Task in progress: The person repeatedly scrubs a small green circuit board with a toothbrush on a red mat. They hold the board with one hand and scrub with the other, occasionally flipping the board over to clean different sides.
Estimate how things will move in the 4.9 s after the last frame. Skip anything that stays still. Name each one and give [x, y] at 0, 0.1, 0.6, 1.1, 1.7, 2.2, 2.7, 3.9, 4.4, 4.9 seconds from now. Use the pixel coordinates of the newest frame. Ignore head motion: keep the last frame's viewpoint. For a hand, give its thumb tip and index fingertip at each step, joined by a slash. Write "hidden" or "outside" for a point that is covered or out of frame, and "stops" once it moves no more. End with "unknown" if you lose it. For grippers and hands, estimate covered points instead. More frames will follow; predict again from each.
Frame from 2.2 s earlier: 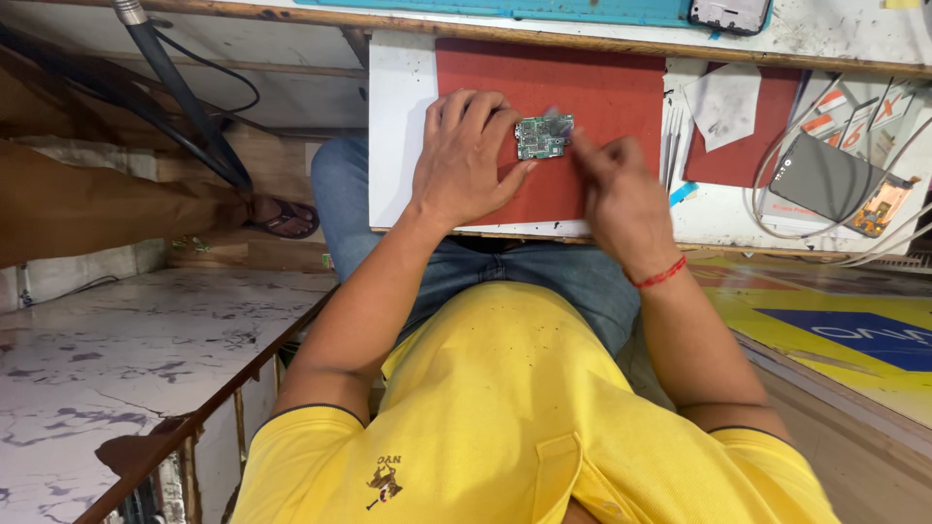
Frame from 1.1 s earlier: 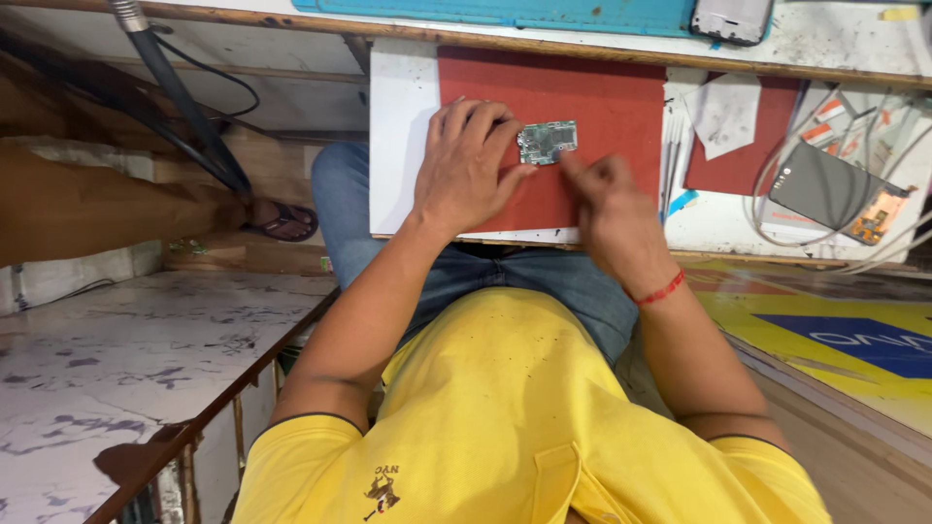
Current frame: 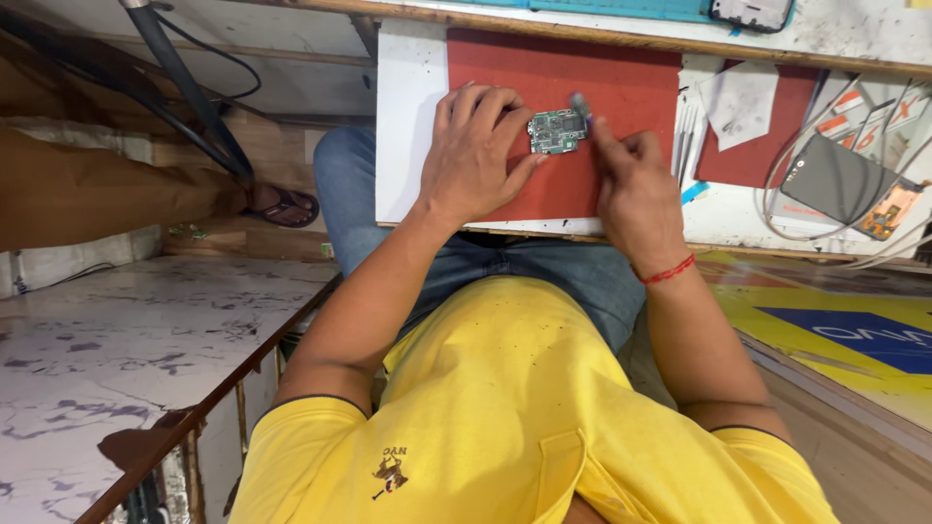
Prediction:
purple and teal toothbrush: [590, 122] [579, 144] [588, 112] [596, 118] [546, 145] [566, 146] [591, 129] [589, 127] [581, 126] [588, 119]
right hand: [599, 179]/[584, 137] [595, 186]/[579, 141] [604, 180]/[591, 138] [606, 175]/[588, 130] [591, 179]/[560, 136] [600, 181]/[577, 139] [610, 174]/[591, 135] [597, 174]/[585, 130] [593, 174]/[580, 132] [602, 169]/[589, 130]

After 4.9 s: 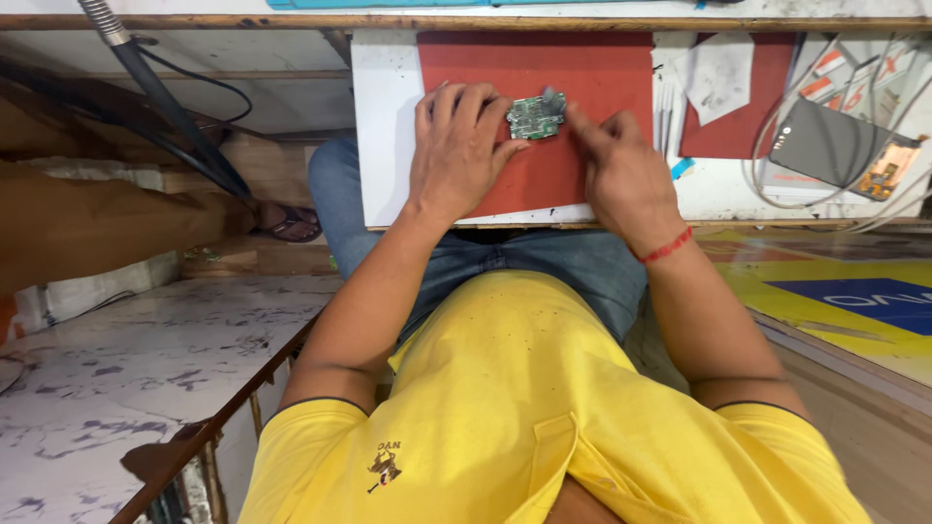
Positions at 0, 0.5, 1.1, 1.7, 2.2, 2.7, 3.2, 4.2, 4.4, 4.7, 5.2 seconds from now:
purple and teal toothbrush: [565, 106] [563, 111] [551, 138] [555, 136] [552, 125] [567, 123] [553, 119] [541, 140] [547, 137] [534, 137] [548, 165]
right hand: [583, 154]/[567, 117] [577, 159]/[560, 118] [560, 169]/[538, 128] [570, 166]/[547, 124] [574, 162]/[552, 121] [597, 172]/[565, 130] [587, 173]/[554, 131] [569, 170]/[552, 134] [572, 188]/[549, 146] [548, 169]/[534, 131] [551, 191]/[531, 168]

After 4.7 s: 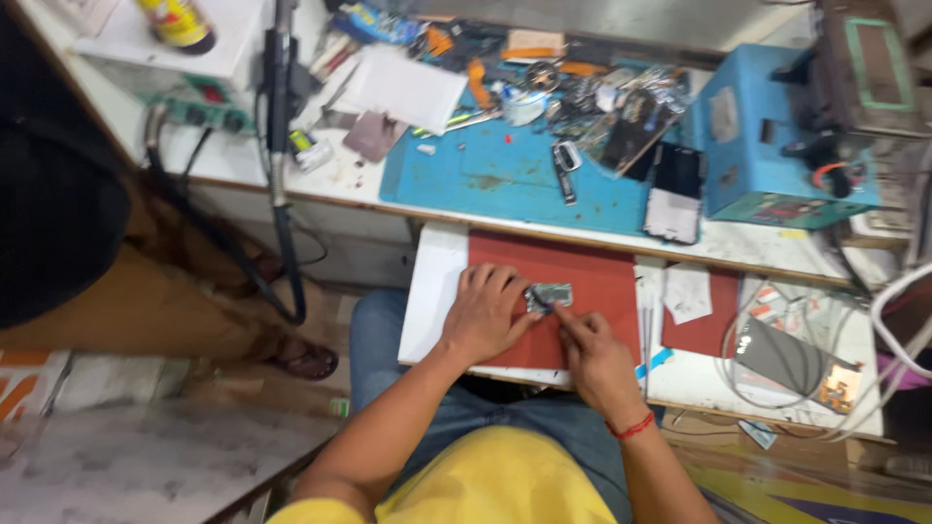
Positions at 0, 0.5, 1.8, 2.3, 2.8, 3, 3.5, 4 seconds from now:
purple and teal toothbrush: [553, 307] [558, 331] [548, 320] [556, 317] [558, 312] [563, 311] [557, 304] [565, 297]
right hand: [562, 333]/[553, 303] [563, 351]/[548, 330] [574, 346]/[560, 313] [578, 335]/[566, 304] [582, 334]/[567, 303] [577, 332]/[566, 304] [588, 333]/[570, 298] [592, 335]/[572, 294]

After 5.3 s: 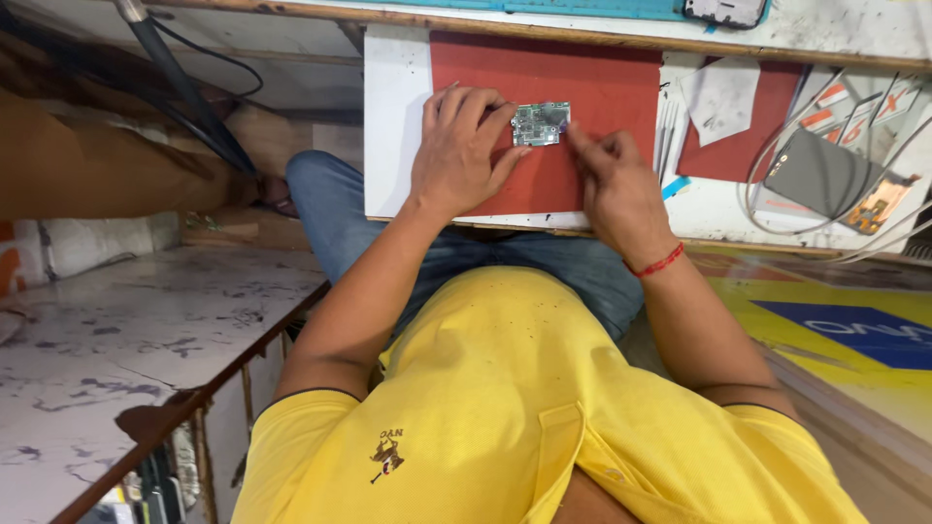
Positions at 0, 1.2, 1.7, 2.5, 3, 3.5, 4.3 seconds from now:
small green circuit board: [540, 124] [514, 118] [514, 118] [514, 118] [526, 123] [523, 130] [511, 123]
purple and teal toothbrush: [566, 130] [573, 149] [598, 156] stops
black hot air gun with hose: hidden hidden hidden [389, 137] [422, 159] [426, 174] [417, 175]
right hand: [580, 169]/[564, 134] [593, 152]/[615, 113] [496, 146]/[503, 109] [535, 155]/[546, 124] [536, 153]/[562, 96] [535, 154]/[551, 101] [548, 131]/[541, 98]

